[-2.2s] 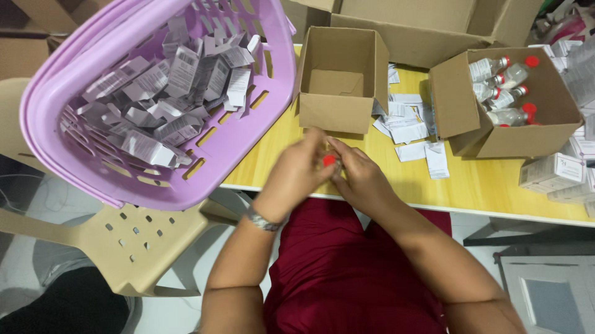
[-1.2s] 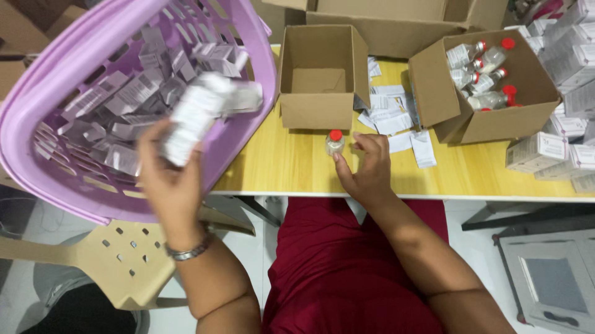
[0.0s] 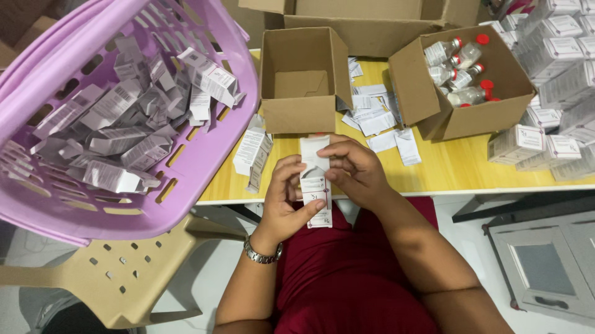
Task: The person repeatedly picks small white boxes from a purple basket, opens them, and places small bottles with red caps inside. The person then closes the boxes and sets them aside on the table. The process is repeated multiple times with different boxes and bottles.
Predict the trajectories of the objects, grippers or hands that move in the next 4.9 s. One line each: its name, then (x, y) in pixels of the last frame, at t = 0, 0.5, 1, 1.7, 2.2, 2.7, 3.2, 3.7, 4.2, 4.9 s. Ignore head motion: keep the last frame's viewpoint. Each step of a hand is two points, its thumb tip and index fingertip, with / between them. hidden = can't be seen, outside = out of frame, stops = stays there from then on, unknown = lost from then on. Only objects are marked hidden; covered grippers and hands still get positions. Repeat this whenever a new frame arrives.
small white printed carton: (316, 183) (319, 179) (324, 184) (325, 191) (307, 181) (317, 175) (313, 169) (309, 169) (309, 167) (304, 165)
folded white paper leaflet: (407, 147) (407, 147) (407, 147) (407, 147) (407, 147) (407, 147) (407, 147) (404, 144) (366, 171) (310, 165)
left hand: (322, 202)/(304, 164) (324, 201)/(313, 174) (330, 200)/(302, 168) (330, 200)/(318, 166) (303, 178)/(290, 155) (325, 199)/(297, 160) (322, 191)/(311, 163) (320, 190)/(298, 164) (320, 189)/(297, 150) (318, 188)/(305, 160)
right hand: (329, 172)/(322, 154) (325, 192)/(323, 174) (334, 179)/(335, 171) (333, 187)/(332, 175) (331, 209)/(327, 174) (319, 167)/(314, 168) (324, 165)/(325, 161) (398, 161)/(416, 134) (372, 170)/(375, 155) (309, 164)/(304, 143)

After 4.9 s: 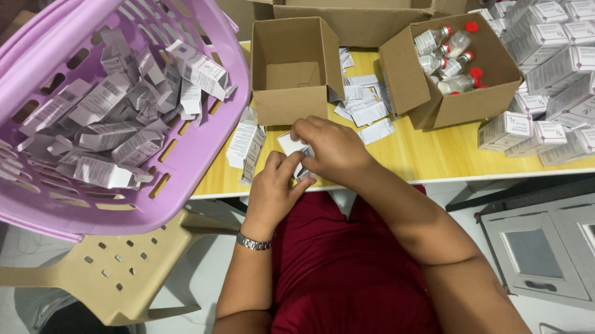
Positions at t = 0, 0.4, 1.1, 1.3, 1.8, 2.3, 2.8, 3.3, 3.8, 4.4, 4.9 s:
small glass bottle with red cap: (314, 136) (313, 136) (308, 153) (302, 152) (301, 161) hidden hidden hidden hidden hidden hidden
small white printed carton: (297, 160) (303, 160) (301, 168) (300, 167) (301, 162) (306, 154) (309, 157) (314, 156) (377, 145) (485, 131) (485, 131)
left hand: (312, 182)/(299, 154) (311, 183)/(295, 154) (311, 183)/(288, 155) (311, 183)/(285, 153) (310, 180)/(287, 155) (313, 176)/(299, 152) (316, 173)/(297, 146) (314, 171)/(307, 149) (332, 182)/(321, 146) (323, 180)/(320, 162) (256, 161)/(226, 140)
right hand: (303, 158)/(298, 137) (316, 151)/(314, 127) (309, 170)/(301, 143) (304, 164)/(295, 138) (302, 183)/(303, 166) (315, 159)/(325, 118) (316, 163)/(309, 154) (312, 170)/(313, 162) (375, 161)/(377, 153) (485, 150)/(493, 142) (353, 165)/(353, 162)

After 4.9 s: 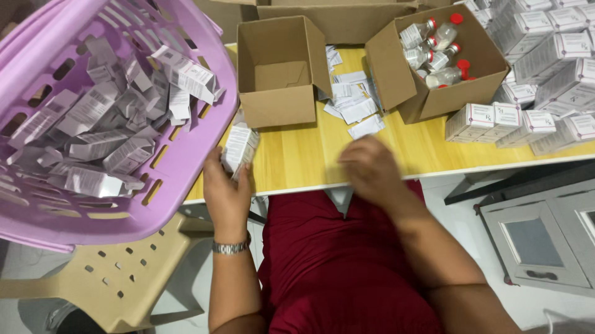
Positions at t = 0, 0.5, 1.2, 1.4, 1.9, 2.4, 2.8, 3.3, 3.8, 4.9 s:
small white printed carton: (239, 148) (266, 180) (318, 153) (316, 153) (319, 155) (303, 147) (305, 138) (320, 147) stops
left hand: (247, 163)/(216, 144) (259, 206)/(248, 171) (332, 163)/(312, 124) (332, 164)/(303, 123) (333, 169)/(312, 129) (314, 147)/(288, 124) (296, 132)/(295, 119) (318, 145)/(309, 138) (331, 171)/(319, 127) (327, 159)/(302, 133)
right hand: (344, 162)/(343, 159) (290, 177)/(294, 151) (329, 128)/(318, 124) (326, 130)/(323, 122) (331, 130)/(322, 131) (327, 147)/(316, 123) (315, 152)/(317, 141) (326, 133)/(326, 121) (331, 124)/(328, 122) (327, 142)/(328, 132)

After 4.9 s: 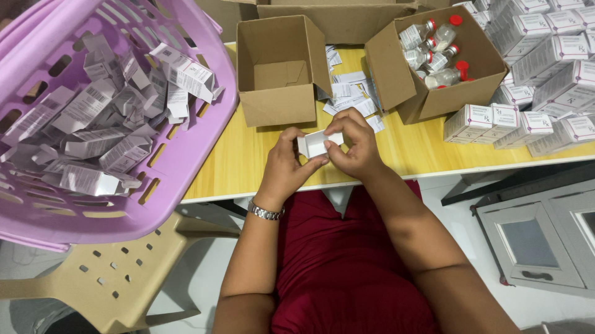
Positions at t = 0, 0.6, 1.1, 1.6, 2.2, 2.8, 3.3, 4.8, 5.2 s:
small white printed carton: (317, 145) (315, 146) (320, 148) (317, 148) (306, 144) (314, 143) (313, 147) (305, 146) (310, 140)
folded white paper leaflet: (363, 108) (358, 108) (339, 111) (329, 134) (309, 140) (316, 143) hidden hidden hidden
left hand: (327, 160)/(302, 133) (325, 160)/(293, 144) (329, 162)/(300, 140) (333, 164)/(300, 142) (315, 153)/(294, 135) (325, 157)/(299, 129) (326, 159)/(302, 134) (326, 158)/(296, 130) (319, 154)/(288, 124)
right hand: (327, 142)/(328, 132) (347, 130)/(339, 117) (347, 117)/(343, 103) (325, 136)/(333, 126) (302, 157)/(306, 142) (297, 85)/(291, 65) (288, 96)/(280, 82) (315, 148)/(300, 133) (310, 163)/(308, 135)

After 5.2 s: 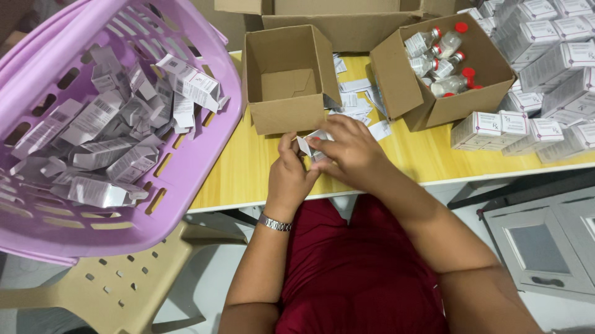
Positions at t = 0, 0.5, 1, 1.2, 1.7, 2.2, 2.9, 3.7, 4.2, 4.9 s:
small white printed carton: (315, 146) (324, 147) (327, 144) (329, 143) (328, 154) (330, 153) (365, 144) outside hidden hidden
left hand: (324, 159)/(293, 130) (335, 164)/(319, 134) (336, 170)/(321, 152) (338, 171)/(314, 151) (338, 173)/(307, 144) (336, 171)/(322, 147) (341, 176)/(328, 144) (370, 182)/(369, 171) (380, 180)/(379, 171) (315, 143)/(308, 119)
right hand: (316, 168)/(313, 141) (337, 138)/(337, 126) (337, 149)/(339, 113) (337, 150)/(344, 106) (339, 155)/(328, 150) (333, 167)/(330, 157) (362, 164)/(365, 156) outside outside (446, 69)/(446, 61)

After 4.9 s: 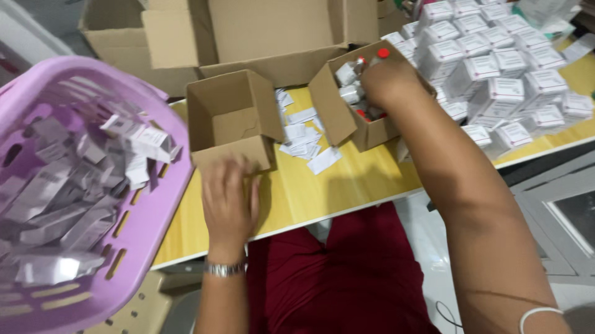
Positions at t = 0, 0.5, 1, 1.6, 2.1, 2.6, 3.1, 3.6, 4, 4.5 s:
small white printed carton: (144, 139) (144, 139) (144, 139) (144, 139) (145, 145) (208, 138) (258, 156) (222, 156) (234, 161) (248, 166)
small glass bottle with red cap: hidden (218, 171) (220, 171) (242, 190) (243, 178) (250, 172) hidden hidden hidden hidden
left hand: (257, 181)/(244, 160) (243, 191)/(246, 179) (241, 187)/(236, 183) (176, 164)/(171, 155) (144, 170)/(121, 163) (218, 174)/(173, 155) (272, 184)/(253, 149) (225, 178)/(193, 136) (232, 190)/(206, 136) (253, 196)/(221, 137)
right hand: (377, 93)/(377, 85) (378, 96)/(370, 83) (233, 181)/(221, 168) (250, 188)/(245, 174) (239, 183)/(249, 171) (255, 169)/(260, 146) (264, 170)/(263, 141) (249, 195)/(243, 164) (249, 190)/(254, 170) (253, 183)/(266, 169)

